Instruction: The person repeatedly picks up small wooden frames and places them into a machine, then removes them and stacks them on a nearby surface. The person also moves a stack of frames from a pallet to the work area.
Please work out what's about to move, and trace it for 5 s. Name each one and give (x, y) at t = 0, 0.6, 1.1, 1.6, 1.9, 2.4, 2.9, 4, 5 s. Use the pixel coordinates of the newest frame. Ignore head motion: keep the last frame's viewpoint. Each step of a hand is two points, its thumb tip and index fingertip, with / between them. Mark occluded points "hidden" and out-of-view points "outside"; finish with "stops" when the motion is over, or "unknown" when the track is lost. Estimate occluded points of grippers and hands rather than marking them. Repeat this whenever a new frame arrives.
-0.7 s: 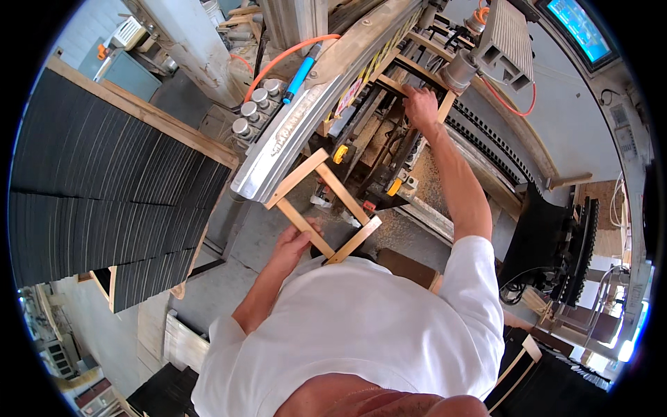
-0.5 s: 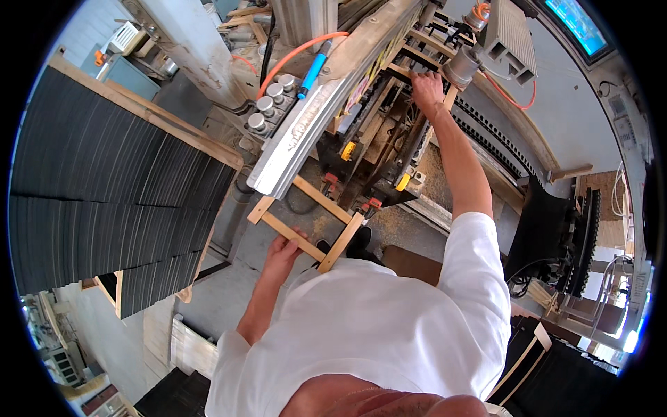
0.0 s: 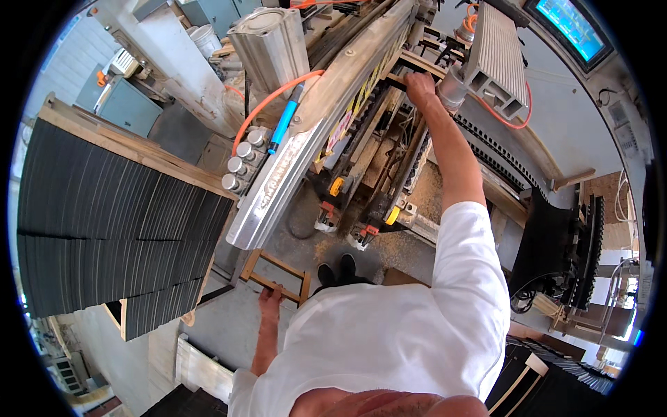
small wooden frame with black edges: (276, 277) (278, 273) (271, 267) (266, 297) (272, 294) (253, 298) (120, 335) (112, 318) (112, 318)
left hand: (278, 286)/(277, 282) (279, 279)/(278, 276) (271, 276)/(271, 278) (266, 302)/(266, 303) (270, 299)/(269, 299) (250, 323)/(246, 317) (123, 360)/(121, 352) (265, 309)/(270, 303) (399, 114)/(398, 119)
right hand: (413, 85)/(410, 84) (399, 84)/(395, 78) (411, 85)/(411, 83) (411, 80)/(406, 70) (411, 83)/(409, 74) (412, 77)/(412, 72) (386, 78)/(392, 64) (466, 382)/(484, 369) (504, 394)/(521, 382)

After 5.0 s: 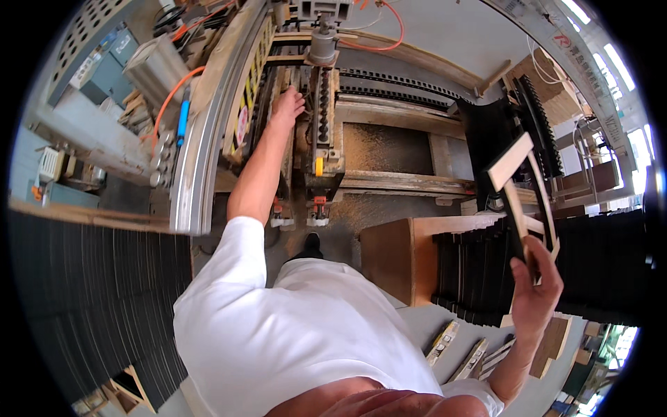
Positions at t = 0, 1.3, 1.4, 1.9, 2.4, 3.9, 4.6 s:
small wooden frame with black edges: (291, 50) (281, 120) (280, 137) (255, 247) (242, 259) (215, 308) (126, 384)
small wooden frame with black edges: (525, 203) (290, 98) (291, 93) (287, 71) (289, 49) (282, 50) (247, 100)
left hand: (288, 87)/(291, 92) (291, 131)/(291, 125) (288, 147)/(287, 140) (257, 272)/(256, 260) (246, 280)/(245, 274) (228, 317)/(220, 312) (130, 403)/(130, 398)
right hand: (517, 260)/(526, 237) (311, 122)/(300, 108) (310, 116)/(300, 103) (298, 88)/(287, 79) (291, 60)/(287, 60) (288, 57)/(284, 49) (237, 162)/(235, 152)

